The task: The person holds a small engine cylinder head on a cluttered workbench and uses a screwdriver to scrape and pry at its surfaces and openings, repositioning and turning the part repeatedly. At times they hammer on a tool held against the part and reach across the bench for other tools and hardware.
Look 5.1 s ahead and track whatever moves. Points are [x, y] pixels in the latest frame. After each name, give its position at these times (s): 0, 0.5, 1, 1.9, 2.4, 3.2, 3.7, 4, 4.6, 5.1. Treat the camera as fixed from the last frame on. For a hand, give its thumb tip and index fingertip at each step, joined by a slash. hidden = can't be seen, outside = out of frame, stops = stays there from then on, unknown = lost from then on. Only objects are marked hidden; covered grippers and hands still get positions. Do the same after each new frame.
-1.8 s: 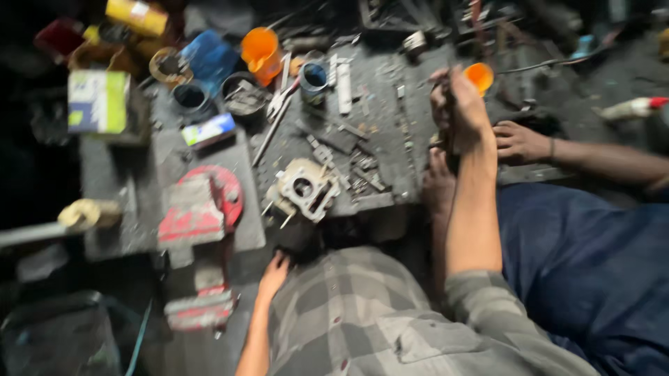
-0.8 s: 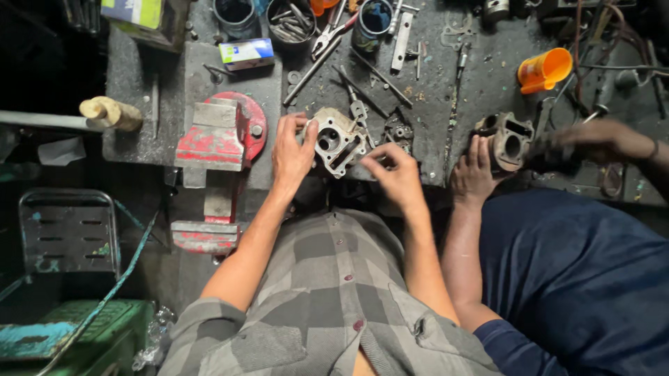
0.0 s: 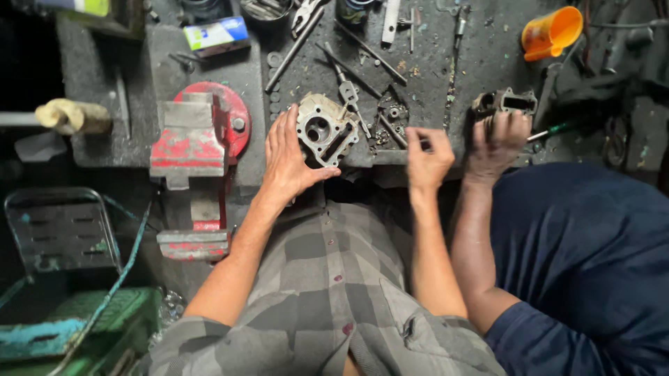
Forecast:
small metal engine cylinder head: [324, 131] [328, 133] [327, 135] [330, 134] [332, 125] [336, 115] [345, 126] [347, 124] stops
thin flat metal scraper (screwdriver): [341, 167] [344, 172] hidden hidden hidden [369, 127] [365, 146] [365, 147] [369, 142] [370, 146]
left hand: [337, 175]/[291, 107] [340, 178]/[294, 112] [341, 180]/[293, 115] [345, 178]/[297, 113] [332, 146]/[293, 104] [329, 117]/[315, 105] [345, 130]/[337, 94] [350, 130]/[340, 95] [346, 163]/[335, 114] [344, 162]/[337, 116]
right hand: [400, 131]/[402, 131] [349, 172]/[352, 169] [388, 144]/[389, 143] [358, 163]/[362, 160] [361, 156]/[371, 155] [374, 126]/[369, 127] [369, 151]/[372, 147] [365, 152]/[370, 148] [370, 145]/[379, 140] [371, 149]/[380, 144]

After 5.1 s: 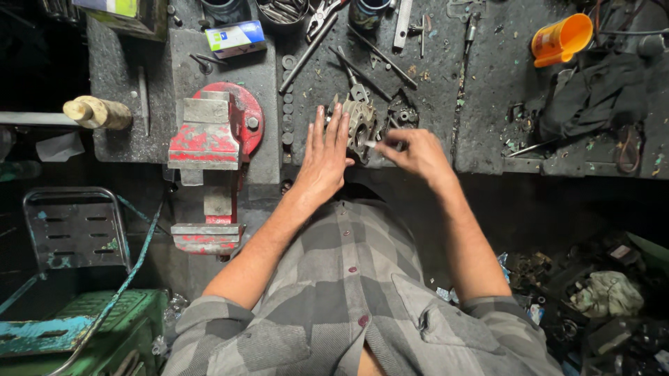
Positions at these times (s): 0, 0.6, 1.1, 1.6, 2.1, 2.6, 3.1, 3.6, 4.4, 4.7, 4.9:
right hand: [377, 148]/[386, 144] [384, 136]/[393, 133] [383, 138]/[388, 137] [378, 145]/[387, 141] [374, 152]/[388, 150] [368, 150]/[379, 153] [373, 146]/[387, 150] stops

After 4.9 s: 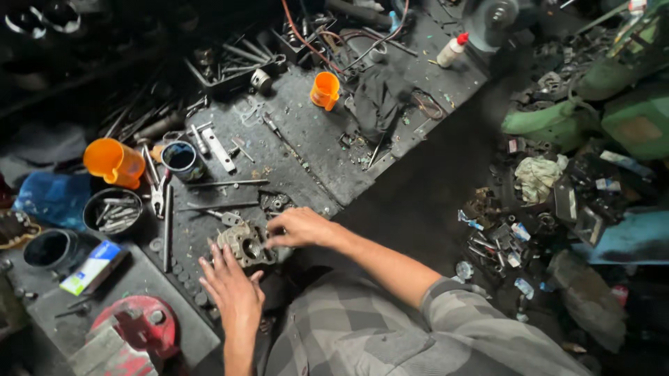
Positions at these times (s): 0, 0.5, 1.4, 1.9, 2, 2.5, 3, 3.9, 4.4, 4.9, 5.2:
small metal engine cylinder head: [244, 247] [243, 244] [241, 247] [243, 244] [244, 244] [243, 245] [244, 244] [245, 245] [245, 245] [213, 263] [214, 263]
thin flat metal scraper (screwdriver): [267, 245] [267, 253] [266, 251] [265, 241] [268, 246] [275, 228] [265, 240] [269, 238] [274, 230] stops
left hand: [260, 272]/[224, 247] [259, 271]/[222, 246] [262, 271]/[225, 247] [263, 271]/[227, 245] [263, 271]/[227, 245] [265, 270]/[227, 245] [265, 269]/[226, 243] [266, 272]/[227, 245] [266, 271]/[226, 245] [222, 288]/[175, 290] [263, 294]/[212, 292]
right hand: [268, 249]/[277, 238] [266, 246]/[274, 235] [269, 251]/[275, 239] [269, 243]/[275, 227] [272, 248]/[278, 233] [261, 244]/[269, 232] [268, 244]/[273, 230] [270, 241]/[280, 230] [276, 235]/[284, 227] [271, 241]/[271, 231] [240, 232]/[230, 217]

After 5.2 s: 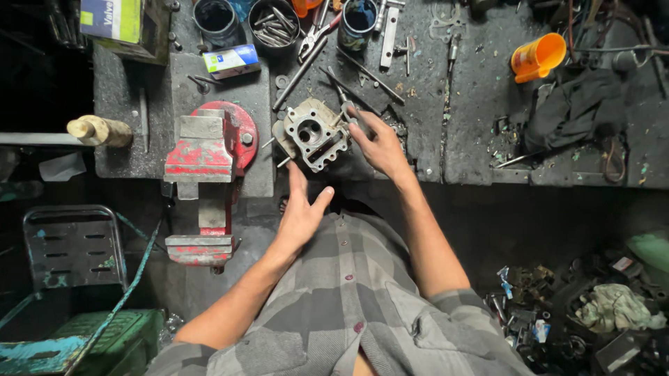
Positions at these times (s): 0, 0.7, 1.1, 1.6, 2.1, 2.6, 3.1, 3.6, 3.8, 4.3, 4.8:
small metal engine cylinder head: [315, 135] [328, 140] [343, 137] [349, 135] [353, 136] stops
thin flat metal scraper (screwdriver): [371, 150] [378, 146] [381, 143] [373, 153] [372, 160] [376, 152] [373, 160] [375, 161] [374, 161] [385, 152] [384, 151]
left hand: [332, 192]/[295, 155] [308, 161]/[293, 142] [334, 158]/[320, 130] [342, 154]/[330, 121] [349, 167]/[343, 123] [347, 173]/[340, 124] stops
right hand: [351, 128]/[353, 108] [339, 188]/[334, 179] [382, 150]/[383, 145] [375, 159]/[380, 156] [375, 161]/[382, 159] [375, 161]/[382, 161] [374, 165]/[381, 163] [379, 158]/[388, 158] [379, 160]/[390, 161] [380, 155]/[390, 154] [378, 156]/[388, 155]

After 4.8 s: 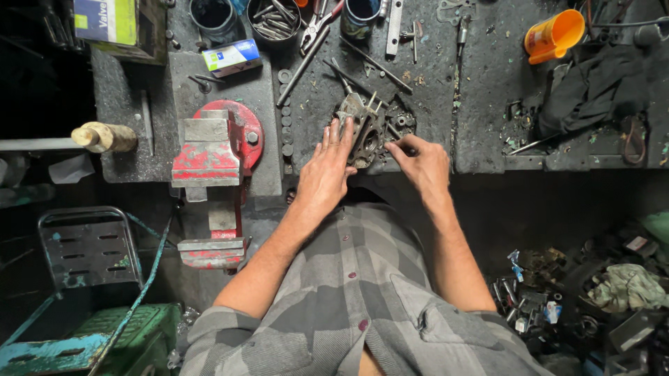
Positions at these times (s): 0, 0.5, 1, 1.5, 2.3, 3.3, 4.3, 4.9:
small metal engine cylinder head: [362, 129] [361, 130] [360, 129] [361, 130] [350, 130] [329, 150] [334, 150] [335, 151]
thin flat metal scraper (screwdriver): [391, 144] [378, 146] [372, 156] [377, 147] [389, 146] [350, 138] [345, 154] [348, 148]
left hand: [355, 170]/[347, 119] [354, 170]/[347, 120] [353, 170]/[346, 120] [354, 171]/[346, 121] [324, 154]/[317, 104] [333, 181]/[308, 144] [338, 176]/[311, 139] [339, 176]/[312, 140]
right hand: [385, 149]/[395, 147] [382, 153]/[389, 153] [376, 157]/[382, 157] [376, 155]/[386, 159] [388, 148]/[396, 154] [351, 142]/[356, 132] [351, 149]/[352, 139] [350, 152]/[354, 141]

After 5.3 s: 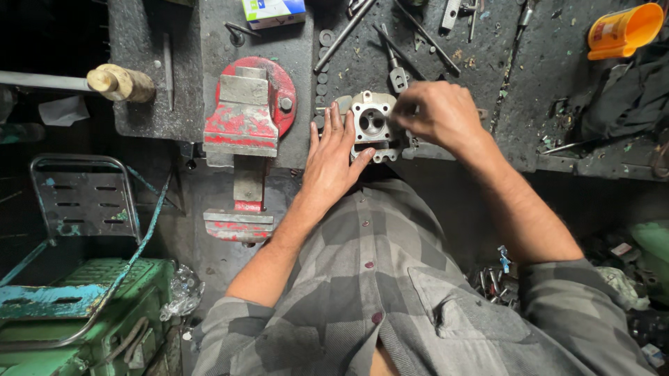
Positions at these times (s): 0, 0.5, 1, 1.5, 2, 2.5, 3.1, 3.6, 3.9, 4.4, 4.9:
small metal engine cylinder head: [371, 126] [372, 124] [377, 121] [380, 120] [376, 120] [385, 118] [359, 119] [367, 122] [371, 121] [375, 127] [377, 125]
thin flat metal scraper (screwdriver): [391, 119] [384, 130] [394, 113] [385, 128] [427, 106] [424, 92] [423, 109] [400, 113] [389, 125] [394, 113] [395, 119]
left hand: [372, 153]/[348, 111] [375, 151]/[349, 109] [385, 155]/[350, 107] [388, 153]/[353, 104] [380, 153]/[350, 105] [388, 153]/[407, 113] [374, 146]/[311, 136] [383, 163]/[316, 118] [382, 168]/[348, 106] [390, 173]/[353, 115] [392, 174]/[355, 116]
right hand: [391, 131]/[399, 118] [395, 126]/[402, 117] [395, 124]/[406, 116] [396, 127]/[404, 119] [427, 115]/[431, 102] [425, 100]/[424, 90] [432, 109]/[424, 107] [401, 115]/[404, 108] [391, 126]/[395, 119] [399, 122]/[404, 115] [402, 119]/[403, 108]

